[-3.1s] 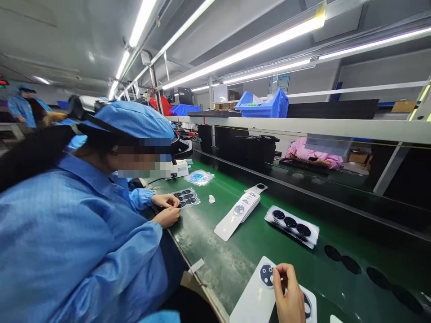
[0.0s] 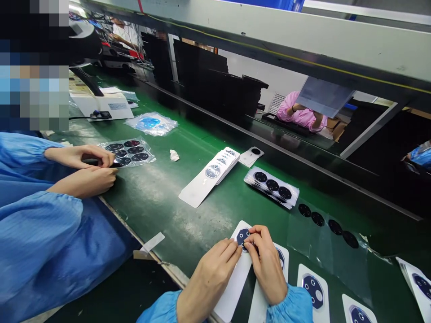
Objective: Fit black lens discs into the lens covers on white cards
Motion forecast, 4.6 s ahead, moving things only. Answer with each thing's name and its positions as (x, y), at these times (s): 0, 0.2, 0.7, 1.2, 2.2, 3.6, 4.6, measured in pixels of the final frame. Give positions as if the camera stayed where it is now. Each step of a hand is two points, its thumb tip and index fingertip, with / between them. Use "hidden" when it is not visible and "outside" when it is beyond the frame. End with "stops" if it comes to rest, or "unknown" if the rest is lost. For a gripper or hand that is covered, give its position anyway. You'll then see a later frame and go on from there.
right hand: (252, 241)/(244, 247) (251, 241)/(244, 247) (250, 240)/(245, 246) (257, 230)/(252, 238) (252, 239)/(249, 245) (258, 236)/(253, 243) (249, 241)/(246, 245)

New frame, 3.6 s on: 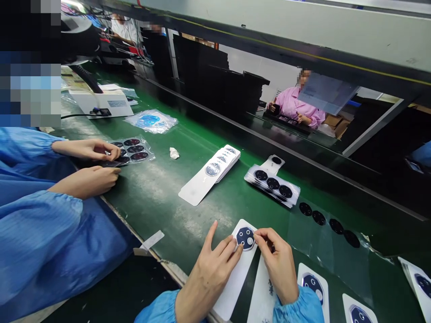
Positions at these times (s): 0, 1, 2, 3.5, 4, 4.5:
left hand: (234, 252)/(243, 247) (233, 254)/(243, 247) (233, 253)/(243, 247) (236, 244)/(240, 247) stops
right hand: (258, 235)/(253, 242) (249, 240)/(246, 244) (253, 244)/(245, 252) (249, 238)/(245, 246) stops

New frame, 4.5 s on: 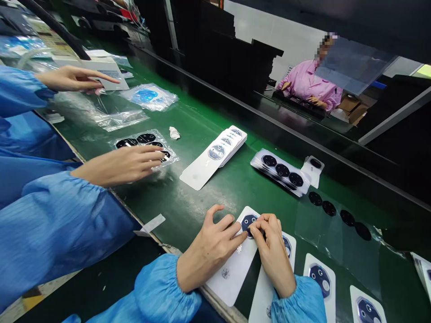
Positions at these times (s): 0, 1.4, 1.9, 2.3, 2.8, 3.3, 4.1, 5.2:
white card with round dark lens cover: (235, 255) (236, 253) (239, 244) (238, 244) (236, 253) stops
left hand: (240, 232)/(246, 234) (240, 233)/(245, 236) (242, 230)/(247, 234) (240, 233)/(246, 234) (238, 241)/(248, 234) (234, 249)/(248, 232) (234, 253)/(247, 233) (232, 255)/(247, 235)
right hand: (255, 226)/(250, 236) (272, 250)/(270, 264) unknown

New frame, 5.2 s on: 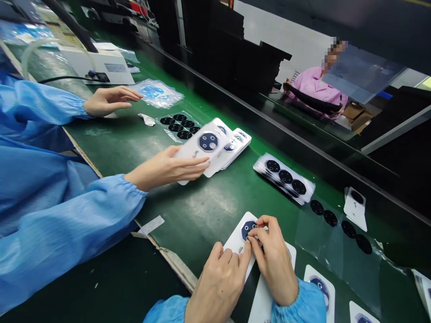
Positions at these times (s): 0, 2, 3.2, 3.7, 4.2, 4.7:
white card with round dark lens cover: (234, 262) (246, 253) (235, 262) stops
left hand: (231, 263)/(247, 242) (253, 313)/(249, 315) (240, 249)/(246, 248) (239, 248)/(245, 248) stops
right hand: (257, 233)/(251, 237) (258, 312)/(255, 309) (257, 238)/(251, 245) (268, 228)/(264, 235) (253, 226)/(248, 232) (255, 223)/(252, 228)

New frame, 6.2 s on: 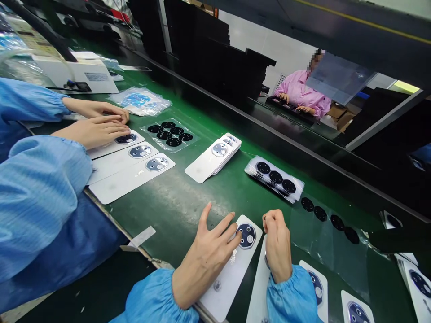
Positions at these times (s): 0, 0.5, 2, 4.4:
right hand: (270, 215)/(264, 225) (253, 225)/(253, 223) (248, 224)/(243, 230) (270, 309)/(265, 315)

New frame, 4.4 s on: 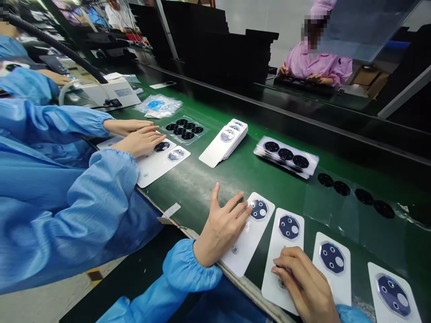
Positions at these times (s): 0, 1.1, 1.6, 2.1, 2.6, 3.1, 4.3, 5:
left hand: (246, 213)/(253, 211) (276, 230)/(279, 232) (282, 228)/(283, 227) (277, 231)/(281, 230) (282, 238)/(289, 237) (280, 236)/(288, 237) stops

